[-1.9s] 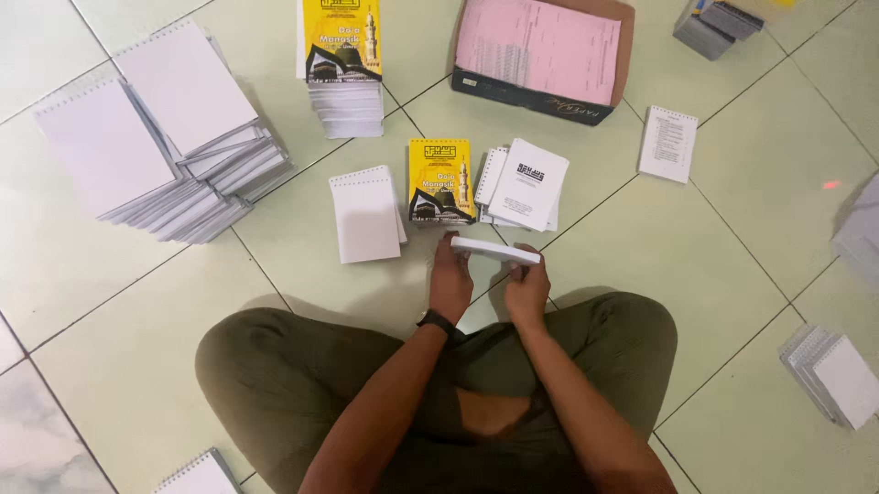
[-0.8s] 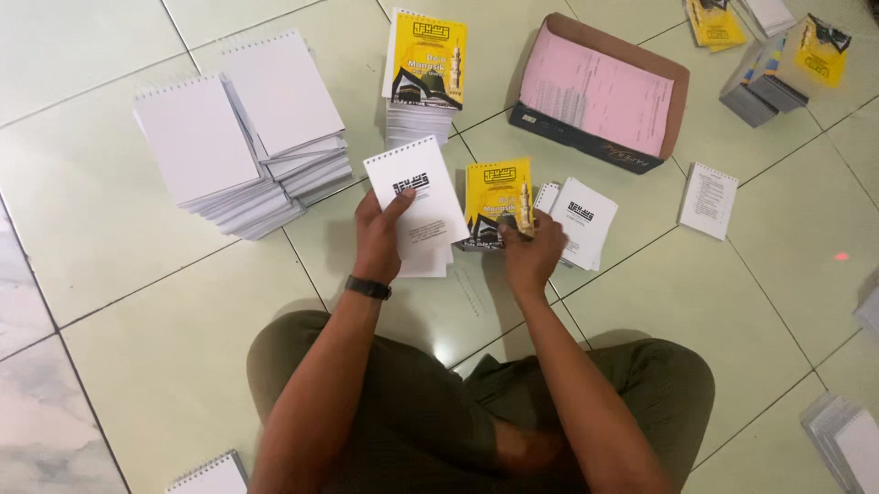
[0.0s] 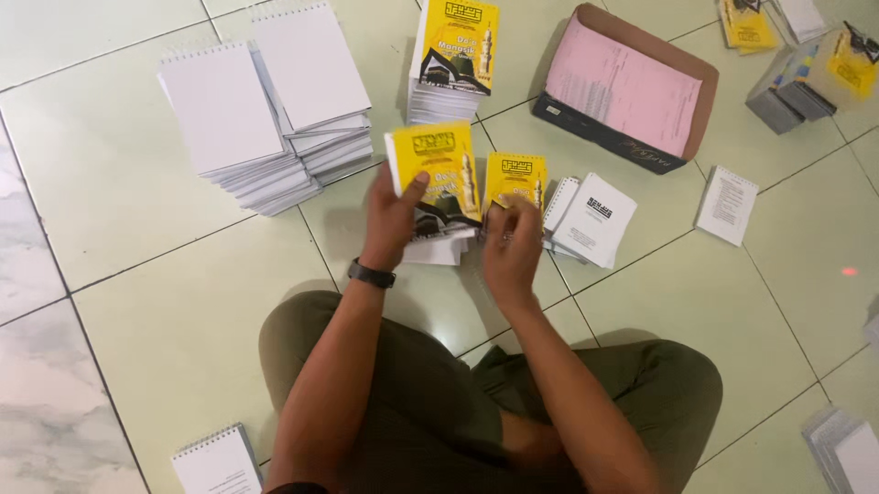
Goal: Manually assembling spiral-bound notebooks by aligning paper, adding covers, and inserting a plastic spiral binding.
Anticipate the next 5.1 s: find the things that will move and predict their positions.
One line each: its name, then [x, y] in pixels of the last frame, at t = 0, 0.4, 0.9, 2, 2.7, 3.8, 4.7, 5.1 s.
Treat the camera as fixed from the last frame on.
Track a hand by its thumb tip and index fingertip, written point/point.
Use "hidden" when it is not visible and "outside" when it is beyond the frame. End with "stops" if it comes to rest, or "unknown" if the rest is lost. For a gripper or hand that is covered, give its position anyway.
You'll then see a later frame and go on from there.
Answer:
block of punched white notebook pages: [426, 182] [402, 169] [396, 167] [540, 250] [554, 273] [548, 250] [518, 248] [522, 267]
yellow printed front cover: [437, 178] [412, 165] [408, 162] [520, 234] hidden hidden hidden hidden
plain white back cover: [433, 251] [433, 234] [438, 235] [544, 263] hidden hidden hidden hidden
white spiral binding: hidden hidden hidden hidden hidden hidden [609, 272] [549, 230]
left hand: [432, 168]/[424, 162] [398, 157]/[393, 155] [397, 156]/[391, 152] [532, 257]/[521, 227] [532, 277]/[532, 263] [533, 259]/[529, 233] [516, 245]/[510, 234] [521, 260]/[526, 245]
right hand: [498, 207]/[506, 196] [439, 258]/[431, 247] [445, 258]/[445, 259] [554, 275]/[563, 254] [545, 291]/[597, 263] [560, 271]/[567, 259] [603, 282]/[644, 244] [549, 239]/[550, 211]

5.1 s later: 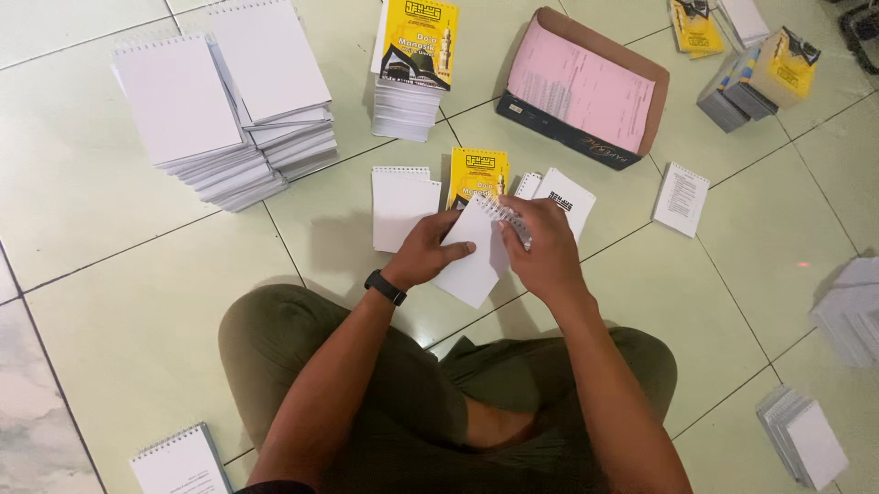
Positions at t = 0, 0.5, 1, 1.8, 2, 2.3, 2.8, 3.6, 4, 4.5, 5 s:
block of punched white notebook pages: [478, 254] [478, 263] [481, 281] [480, 284] [485, 286] [487, 285] [481, 279] [480, 278] [480, 275] [476, 267] [482, 263]
white spiral binding: [503, 217] [508, 221] [517, 239] [515, 242] [518, 238] [518, 233] [516, 231] [513, 230] [516, 234] [514, 229] [514, 224]
left hand: [476, 246]/[481, 232] [476, 257]/[486, 229] [483, 274]/[492, 229] [483, 278]/[491, 233] [483, 278]/[496, 233] [481, 278]/[496, 233] [481, 269]/[492, 224] [480, 268]/[490, 224] [480, 268]/[491, 226] [476, 260]/[487, 219] [483, 257]/[493, 216]
right hand: [503, 226]/[502, 199] [510, 237]/[508, 205] [514, 257]/[519, 249] [507, 258]/[516, 241] [502, 246]/[513, 242] [499, 234]/[505, 229] [498, 230]/[505, 226] [503, 238]/[516, 229] [509, 248]/[523, 251] [511, 243]/[524, 243] [522, 243]/[536, 243]

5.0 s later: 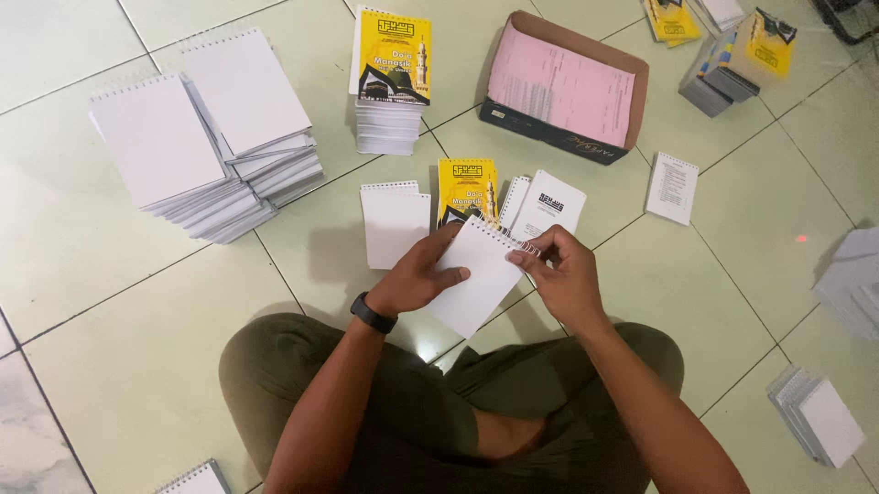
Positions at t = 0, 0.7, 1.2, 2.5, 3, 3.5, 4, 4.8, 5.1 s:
block of punched white notebook pages: [475, 277] [483, 284] [485, 290] [486, 297] [483, 296] [475, 287] [467, 287] [188, 297] [104, 250]
white spiral binding: [504, 235] [510, 246] [513, 248] [518, 253] [519, 258] [513, 254] [506, 251] hidden hidden
left hand: [476, 271]/[481, 229] [477, 279]/[489, 244] [480, 283]/[494, 244] [483, 289]/[502, 245] [479, 290]/[496, 255] [474, 281]/[485, 250] [462, 280]/[479, 242] [175, 301]/[150, 308] [84, 253]/[70, 245]
right hand: [514, 253]/[528, 251] [515, 266]/[532, 261] [508, 262]/[523, 260] [496, 264]/[507, 250] [504, 277]/[519, 272] [503, 277]/[514, 267] [497, 265]/[506, 261] [495, 315]/[496, 294] [462, 347]/[462, 332]

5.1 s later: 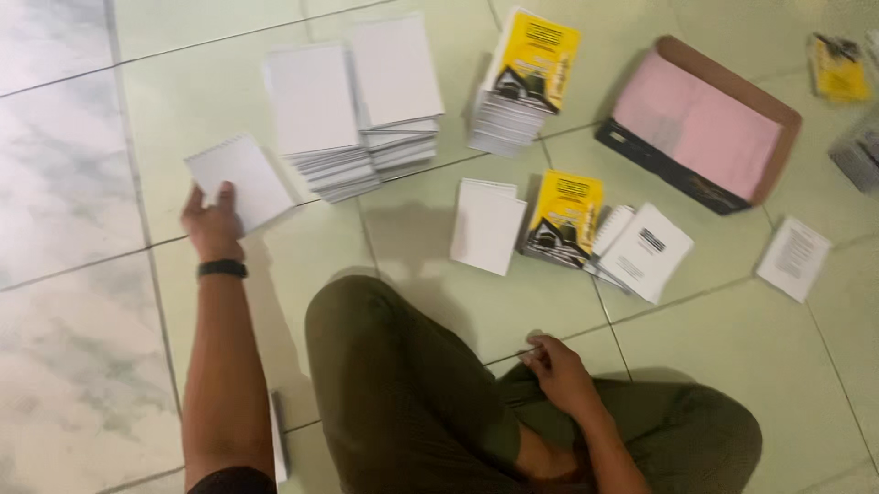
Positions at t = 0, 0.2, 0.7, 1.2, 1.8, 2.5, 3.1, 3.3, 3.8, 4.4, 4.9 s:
block of punched white notebook pages: [242, 184] [259, 166] [272, 176] stops
block of punched white notebook pages: [646, 251] [646, 251] [646, 251] [653, 250] [666, 252] [681, 241] [587, 292] [577, 292] [573, 291] [520, 213] [492, 214]
left hand: [227, 183]/[217, 173] [268, 184]/[235, 176] [277, 225]/[277, 232] [385, 262]/[375, 266] [637, 267]/[638, 243] [657, 244]/[642, 228] [561, 296]/[562, 277] [549, 299]/[551, 279] [549, 298]/[548, 285] [515, 214]/[496, 185] [486, 214]/[480, 201]
right hand: [525, 357]/[527, 343] [531, 358]/[531, 343] [599, 324]/[590, 320] [631, 256]/[678, 272] [652, 267]/[694, 263] [654, 266]/[700, 259] [590, 304]/[603, 284] [583, 308]/[597, 285] [575, 308]/[581, 298] [584, 234]/[620, 233] [592, 238]/[604, 235]

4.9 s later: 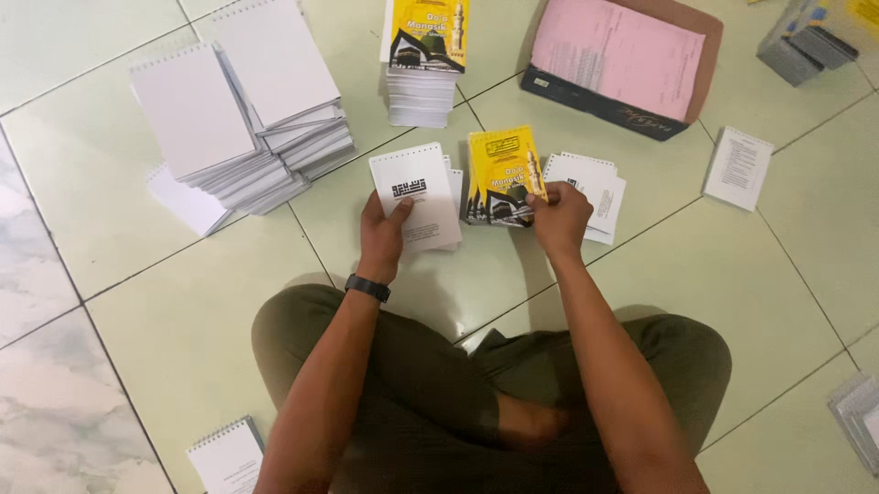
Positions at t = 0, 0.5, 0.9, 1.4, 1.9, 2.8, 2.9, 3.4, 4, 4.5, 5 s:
block of punched white notebook pages: [416, 196] [420, 199] [427, 201] [398, 187] [383, 181] [430, 208] [433, 212] [481, 229] [478, 251] stops
yellow printed front cover: [505, 173] [520, 163] [504, 168] [406, 180] [395, 175] [408, 162] [423, 160] [482, 221] hidden hidden hidden
plain white back cover: [455, 192] [455, 192] [455, 192] [455, 192] [436, 220] [442, 209] [442, 216] [481, 239] hidden hidden hidden
left hand: [411, 197]/[404, 184] [417, 195]/[412, 183] [421, 198]/[415, 186] [401, 189]/[385, 175] [381, 180]/[367, 166] [396, 181]/[427, 183] [399, 182]/[435, 184] [464, 242]/[446, 214] [480, 262]/[459, 234] [465, 243]/[463, 244] [474, 243]/[463, 242]
right hand: [530, 197]/[542, 191] [544, 189]/[549, 201] [529, 193]/[528, 193] [465, 211]/[471, 205] [439, 244]/[428, 234] [456, 260]/[438, 248] [458, 263]/[440, 252] [495, 254]/[500, 236] [477, 265]/[487, 249] [483, 270]/[492, 254] [485, 272]/[514, 243]

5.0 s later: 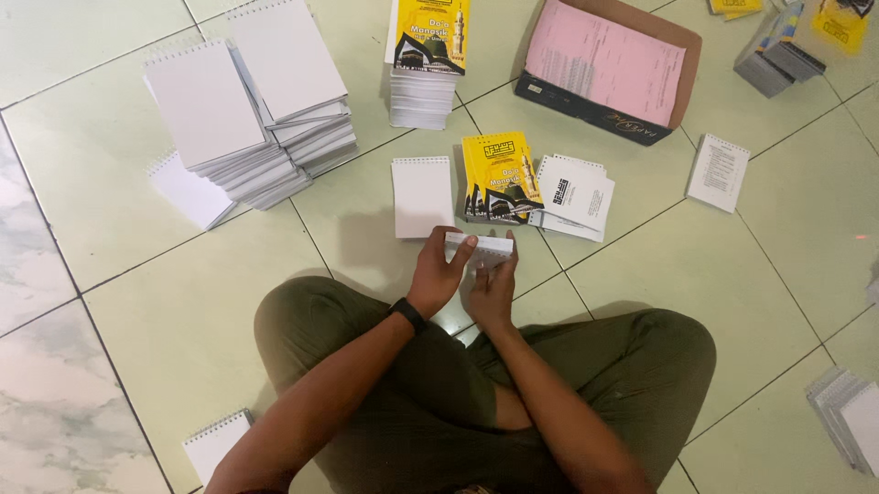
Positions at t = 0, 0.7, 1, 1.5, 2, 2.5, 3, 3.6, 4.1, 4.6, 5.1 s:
block of punched white notebook pages: [479, 248] [477, 246] [476, 248] [485, 226] [480, 202] [480, 201] [482, 205] [466, 212] [476, 212] [494, 240] [495, 279]
white spiral binding: hidden hidden hidden hidden hidden [586, 80] [731, 144] [690, 239] [663, 241] [624, 229] [521, 238]
left hand: [473, 236]/[462, 236] [465, 235]/[458, 241] [461, 235]/[453, 241] [474, 232]/[470, 219] [475, 203]/[471, 192] [475, 203]/[472, 187] [472, 204]/[468, 191] [451, 213]/[444, 209] [463, 216]/[460, 202] [492, 235]/[488, 223] [503, 269]/[505, 254]
right hand: [482, 267]/[510, 238] [491, 265]/[509, 239] [492, 266]/[495, 248] [515, 222]/[517, 221] [565, 86]/[597, 78] [584, 82]/[597, 74] [711, 143]/[741, 120] [703, 244]/[712, 240] [667, 251]/[662, 243] [637, 237]/[622, 226] [521, 246]/[524, 233]

